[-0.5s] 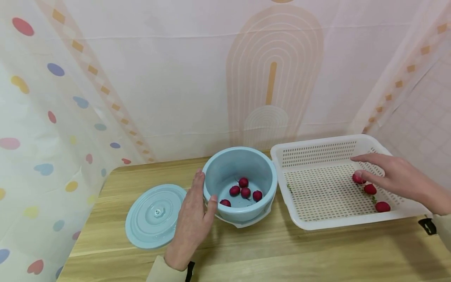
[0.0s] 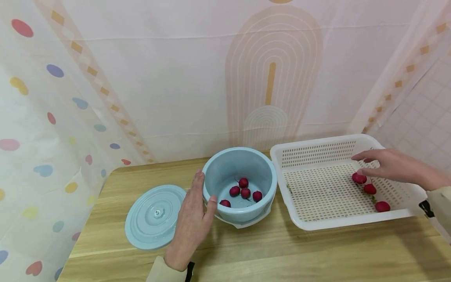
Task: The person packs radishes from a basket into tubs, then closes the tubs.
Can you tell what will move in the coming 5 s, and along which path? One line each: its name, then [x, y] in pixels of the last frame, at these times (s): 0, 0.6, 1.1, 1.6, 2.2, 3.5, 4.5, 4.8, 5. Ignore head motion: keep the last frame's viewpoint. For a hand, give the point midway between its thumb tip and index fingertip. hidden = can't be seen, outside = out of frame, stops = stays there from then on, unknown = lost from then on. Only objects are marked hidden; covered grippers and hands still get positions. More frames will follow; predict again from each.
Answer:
round red radish: [359, 178] [359, 178] [359, 178] [353, 179] [350, 179] [355, 163] [358, 155] stops
right hand: [342, 166] [337, 160] [336, 165] [332, 171] [333, 177] [341, 164] [345, 155] stops

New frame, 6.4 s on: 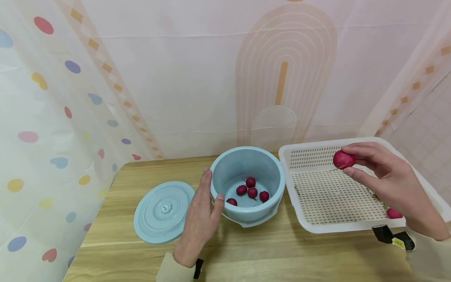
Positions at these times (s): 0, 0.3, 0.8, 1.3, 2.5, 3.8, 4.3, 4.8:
round red radish: [344, 160] [329, 164] [298, 174] [269, 183] hidden hidden hidden hidden
right hand: [332, 163] [319, 169] [287, 178] [259, 186] [251, 189] [344, 177] [359, 180] [359, 182]

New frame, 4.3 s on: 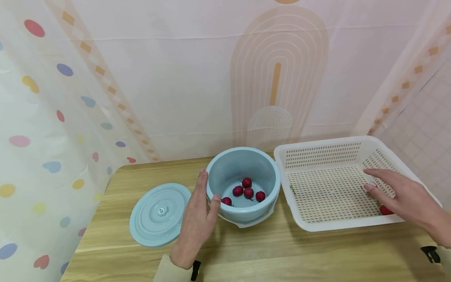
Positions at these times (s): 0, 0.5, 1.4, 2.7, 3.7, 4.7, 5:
small red radish: [374, 191] [374, 191] [374, 191] [358, 205] [359, 200] [359, 183] [354, 184]
right hand: [353, 179] [353, 180] [351, 182] [342, 201] [344, 199] [347, 181] [343, 182]

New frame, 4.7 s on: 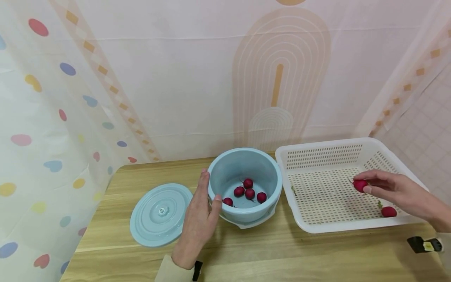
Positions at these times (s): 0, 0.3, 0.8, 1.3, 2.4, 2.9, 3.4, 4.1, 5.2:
small red radish: [361, 185] [356, 186] [348, 183] [342, 179] [302, 175] [281, 176] [264, 179] [251, 194] [255, 203]
right hand: [348, 183] [344, 183] [337, 182] [331, 181] [291, 178] [270, 179] [253, 183] [240, 189] [309, 185]

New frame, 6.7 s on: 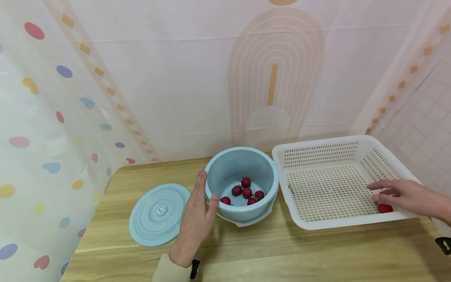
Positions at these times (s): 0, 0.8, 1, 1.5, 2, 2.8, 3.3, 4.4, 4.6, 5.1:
oval red radish with green stem: [385, 208] [382, 208] [369, 211] [360, 209] [360, 207] [361, 200] [363, 193] [350, 182] [344, 181] [329, 180]
right hand: [357, 191] [352, 193] [351, 189] [346, 195] [342, 204] [345, 200] [348, 192] [338, 180] [333, 180] [319, 181]

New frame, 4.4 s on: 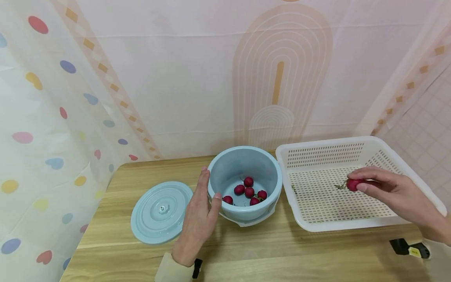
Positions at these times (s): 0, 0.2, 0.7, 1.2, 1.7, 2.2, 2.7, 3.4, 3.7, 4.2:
oval red radish with green stem: [354, 184] [349, 183] [334, 182] [316, 182] [287, 181] [263, 185] [258, 189] stops
left hand: [205, 180] [205, 180] [205, 181] [205, 181] [204, 181] [205, 182] [205, 181] [203, 180] [202, 180] [189, 184]
right hand: [342, 181] [338, 181] [323, 182] [306, 183] [277, 183] [251, 189] [246, 190] [260, 182] [265, 181] [265, 184]

